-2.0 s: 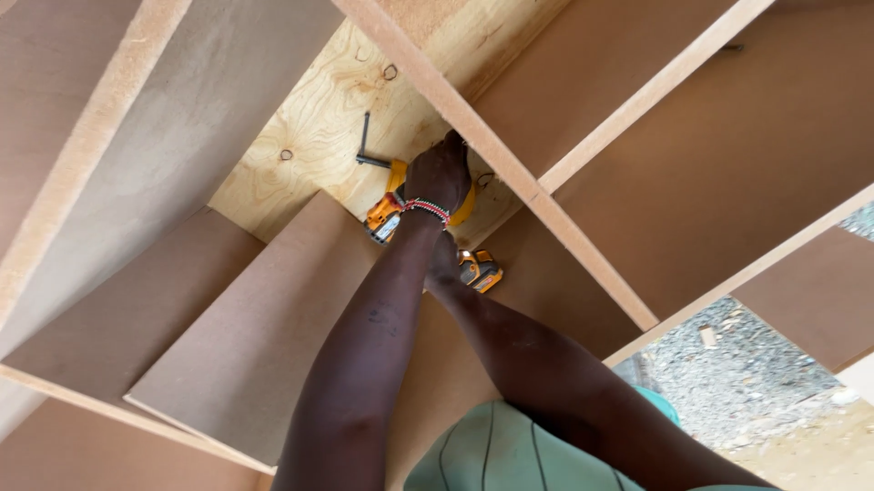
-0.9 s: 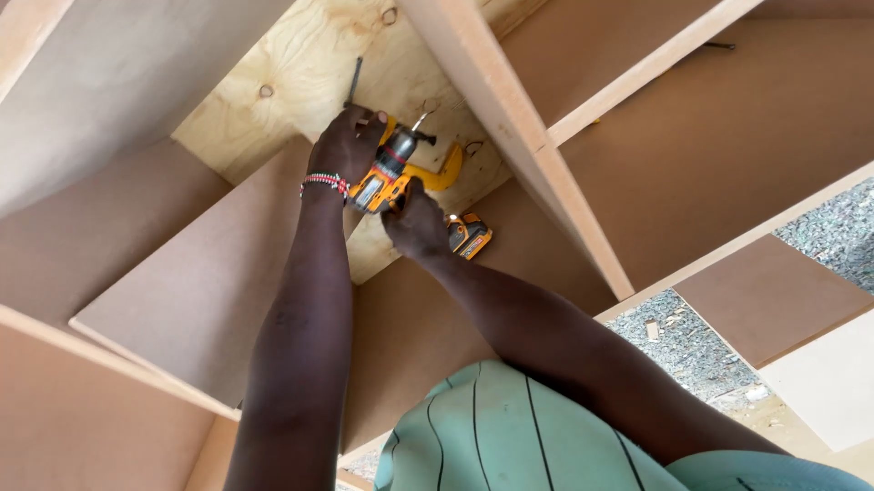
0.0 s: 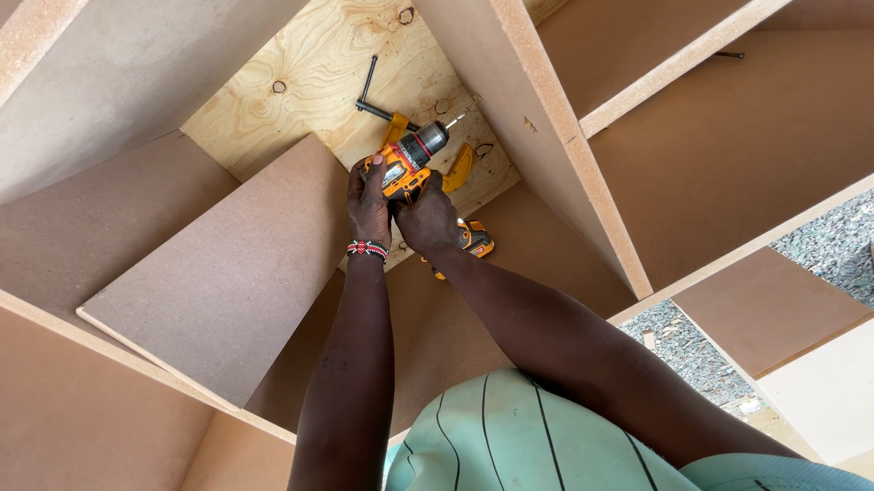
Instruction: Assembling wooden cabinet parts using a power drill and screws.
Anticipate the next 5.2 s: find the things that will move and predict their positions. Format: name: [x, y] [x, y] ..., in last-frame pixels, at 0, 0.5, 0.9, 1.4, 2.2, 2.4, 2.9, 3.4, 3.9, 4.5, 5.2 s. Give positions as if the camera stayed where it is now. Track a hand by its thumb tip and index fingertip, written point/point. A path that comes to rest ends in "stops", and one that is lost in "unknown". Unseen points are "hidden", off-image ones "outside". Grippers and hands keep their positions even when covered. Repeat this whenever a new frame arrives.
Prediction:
orange and black cordless drill: [406, 165] [406, 163] [405, 159] [408, 161] [412, 156] [413, 154] [416, 150] [419, 147] [390, 163] [422, 269] [462, 280]
left hand: [381, 157]/[378, 157] [382, 154]/[379, 154] [402, 168]/[382, 154] [404, 172]/[384, 160] [409, 164]/[392, 157] [413, 159]/[394, 155] [416, 156]/[394, 153] [423, 152]/[398, 148] [398, 170]/[373, 168] [328, 144]/[340, 133] [394, 262]/[395, 252]
right hand: [397, 200]/[430, 176] [398, 201]/[430, 175] [394, 197]/[423, 183] [392, 197]/[413, 195] [400, 195]/[414, 191] [406, 195]/[419, 190] [418, 187]/[429, 186] [415, 185]/[432, 176] [383, 213]/[397, 189] [441, 279]/[412, 231] [423, 315]/[418, 277]

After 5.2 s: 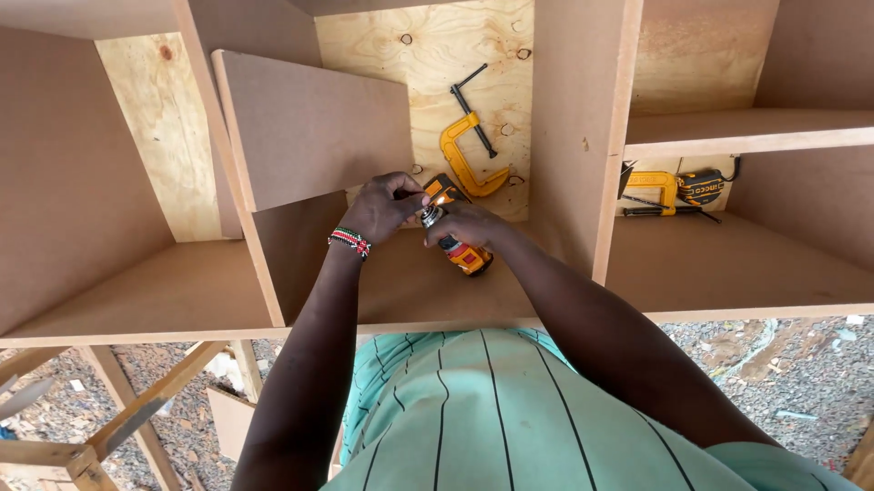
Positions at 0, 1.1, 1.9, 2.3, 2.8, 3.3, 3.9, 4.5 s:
orange and black cordless drill: [459, 247] [393, 235] [417, 231] stops
left hand: [422, 199]/[425, 194] [232, 144]/[190, 81] unknown
right hand: [422, 246]/[426, 227] [381, 256]/[384, 226] [669, 289]/[654, 291] [728, 155]/[732, 161] [675, 166]/[667, 152] [727, 160]/[731, 139] [693, 167]/[702, 172] [634, 304]/[615, 271]

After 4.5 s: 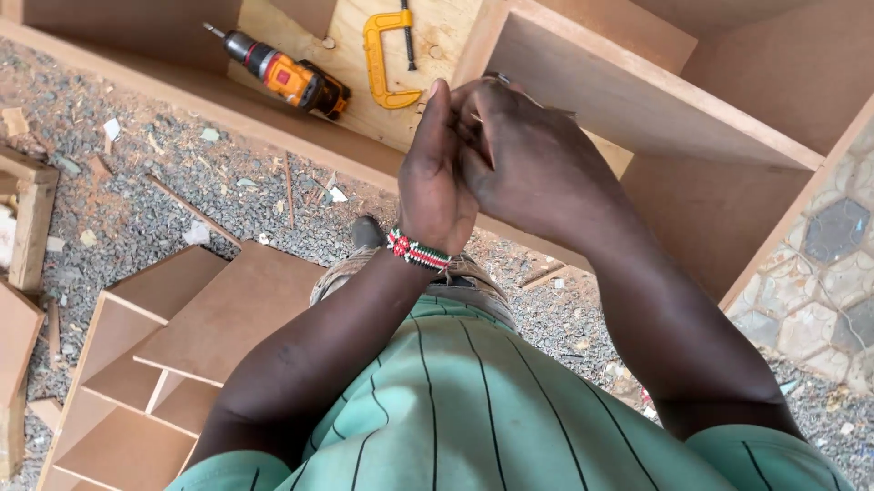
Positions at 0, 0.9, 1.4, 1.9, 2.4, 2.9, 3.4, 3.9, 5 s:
orange and black cordless drill: [287, 78] [287, 78] [261, 27] outside outside outside outside outside outside
small bunch of screws: [471, 125] [33, 97] outside outside outside outside outside outside outside
left hand: [431, 86]/[502, 86] [28, 88]/[13, 58] outside outside outside outside outside outside outside
right hand: [456, 151]/[454, 120] [214, 60]/[234, 20] [243, 60]/[279, 21] outside outside outside outside outside outside

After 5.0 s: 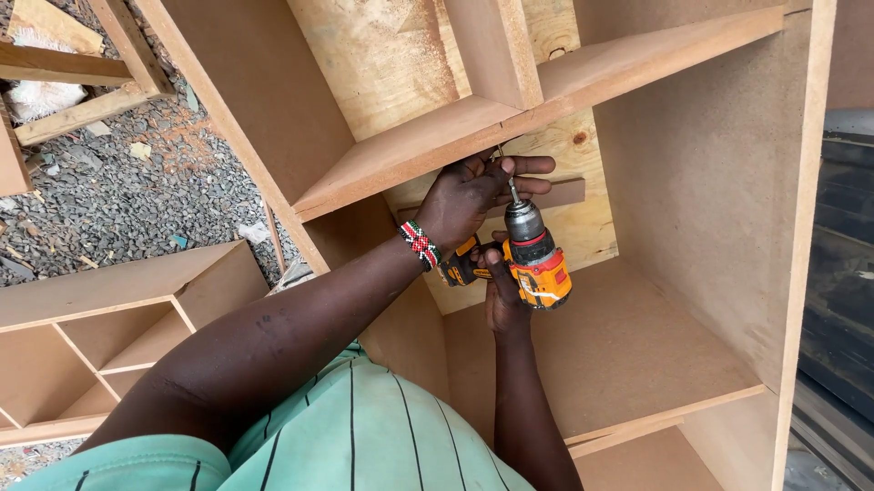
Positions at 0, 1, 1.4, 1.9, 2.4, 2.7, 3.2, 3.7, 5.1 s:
orange and black cordless drill: [534, 266] [528, 261] [529, 262] [527, 260] [533, 257] [528, 259] [528, 253] [528, 250] [501, 289]
left hand: [511, 160]/[526, 136] [506, 151]/[543, 155] [511, 155]/[544, 151] [514, 155]/[546, 151] [517, 151]/[549, 148] [513, 151]/[544, 150] [513, 147]/[545, 143] [510, 168]/[521, 158] [537, 74]/[567, 60]
right hand: [491, 253]/[500, 231] [483, 251]/[501, 226] [484, 252]/[489, 239] [483, 249]/[483, 241] [489, 245]/[487, 237] [482, 248]/[482, 238] [482, 239]/[479, 232] [484, 244]/[500, 220] [573, 246]/[596, 249]

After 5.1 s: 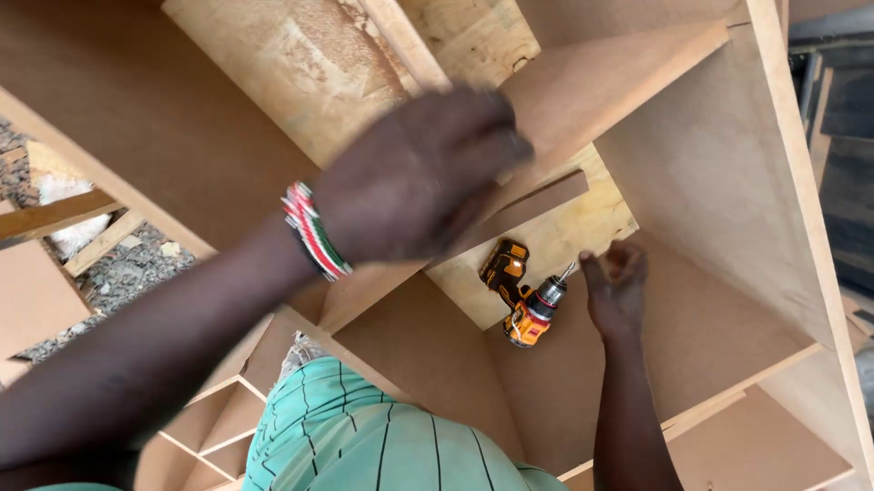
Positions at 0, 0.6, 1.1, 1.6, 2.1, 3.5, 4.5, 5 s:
narrow MDF strip: [519, 213] [571, 183] [589, 165] [657, 95] outside outside outside [488, 37]
left hand: [498, 176]/[521, 157] [434, 124]/[434, 108] [450, 124]/[441, 97] [461, 129]/[457, 98] [418, 81]/[432, 68] [367, 56]/[357, 64] [344, 59]/[343, 67] [352, 60]/[346, 68]
right hand: [588, 254]/[612, 246] [455, 246]/[456, 244] unknown

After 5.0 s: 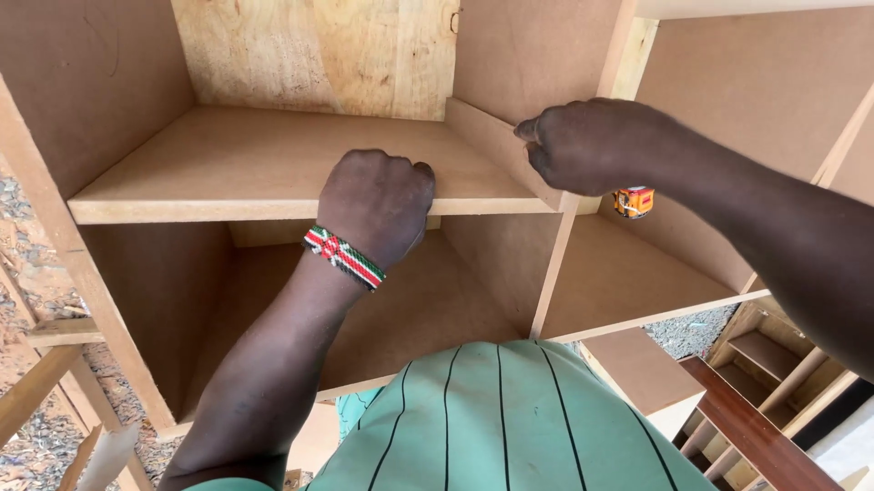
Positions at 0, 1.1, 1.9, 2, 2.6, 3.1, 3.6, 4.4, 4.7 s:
narrow MDF strip: [503, 147] [492, 116] outside outside [169, 52] [130, 71] [148, 92] [162, 43] [147, 21]
left hand: [398, 194]/[397, 200] [394, 203]/[404, 213] [417, 181]/[436, 197] [416, 184]/[435, 198] [416, 178]/[437, 186] [436, 176]/[452, 175] [432, 175]/[447, 177] [426, 180]/[449, 186] [429, 179]/[448, 191]
right hand: [541, 130]/[535, 130] [522, 102]/[507, 90] [112, 45]/[156, 6] [122, 31]/[155, 1] [189, 88]/[129, 25] [160, 104]/[118, 64] [157, 115]/[116, 78] [162, 85]/[129, 23] [154, 65]/outside

